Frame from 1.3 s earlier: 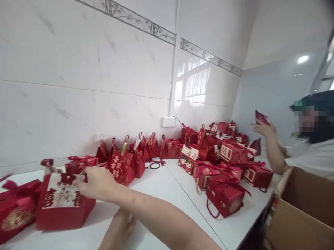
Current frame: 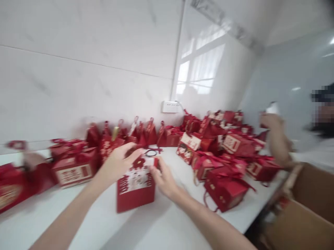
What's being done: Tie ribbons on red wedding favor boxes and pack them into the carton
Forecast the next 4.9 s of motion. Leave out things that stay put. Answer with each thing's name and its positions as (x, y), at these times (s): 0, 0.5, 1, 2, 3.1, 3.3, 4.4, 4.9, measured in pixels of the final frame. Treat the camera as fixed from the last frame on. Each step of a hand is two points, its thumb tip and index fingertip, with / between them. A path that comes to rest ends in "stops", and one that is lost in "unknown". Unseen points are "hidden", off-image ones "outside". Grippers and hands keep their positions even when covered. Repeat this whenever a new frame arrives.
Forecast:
large red windowed favor box with gold loop handle: hidden hidden hidden hidden (265, 119) (257, 124) (134, 249) (144, 244)
right hand: (152, 166)/(150, 161) (148, 166)/(148, 160) (150, 163)/(150, 161) (155, 163)/(154, 161) (263, 120)/(274, 116) (258, 122)/(270, 117) unknown

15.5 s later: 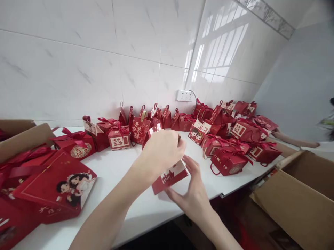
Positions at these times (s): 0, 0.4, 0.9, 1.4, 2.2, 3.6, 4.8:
large red windowed favor box with gold loop handle: (170, 172) (196, 209) (224, 241) (218, 193) (233, 211) (260, 246) (314, 211)
left hand: (180, 141)/(174, 151) (198, 157)/(194, 152) (214, 164)/(206, 166) (202, 190)/(198, 188) (224, 162)/(215, 157) (243, 166)/(237, 165) (302, 169)/(285, 166)
right hand: (171, 182)/(185, 157) (200, 184)/(195, 173) (221, 207)/(213, 197) outside/(212, 217) (222, 156)/(216, 156) (239, 179)/(231, 180) outside/(324, 194)

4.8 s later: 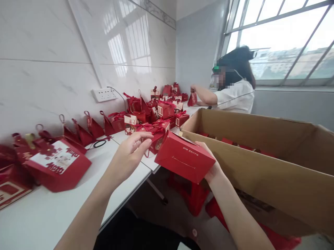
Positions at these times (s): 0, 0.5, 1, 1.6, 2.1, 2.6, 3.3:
large red windowed favor box with gold loop handle: (184, 156) (333, 102) (274, 133) (258, 148) (246, 142) (255, 142) (222, 144)
left hand: (152, 137)/(154, 137) (208, 147)/(213, 136) (212, 145)/(213, 139) (211, 143)/(215, 140) (211, 141)/(215, 140) stops
right hand: (192, 141)/(184, 142) outside (280, 131)/(285, 129) (266, 144)/(270, 147) (254, 137)/(256, 138) (265, 127)/(267, 129) (231, 141)/(231, 140)

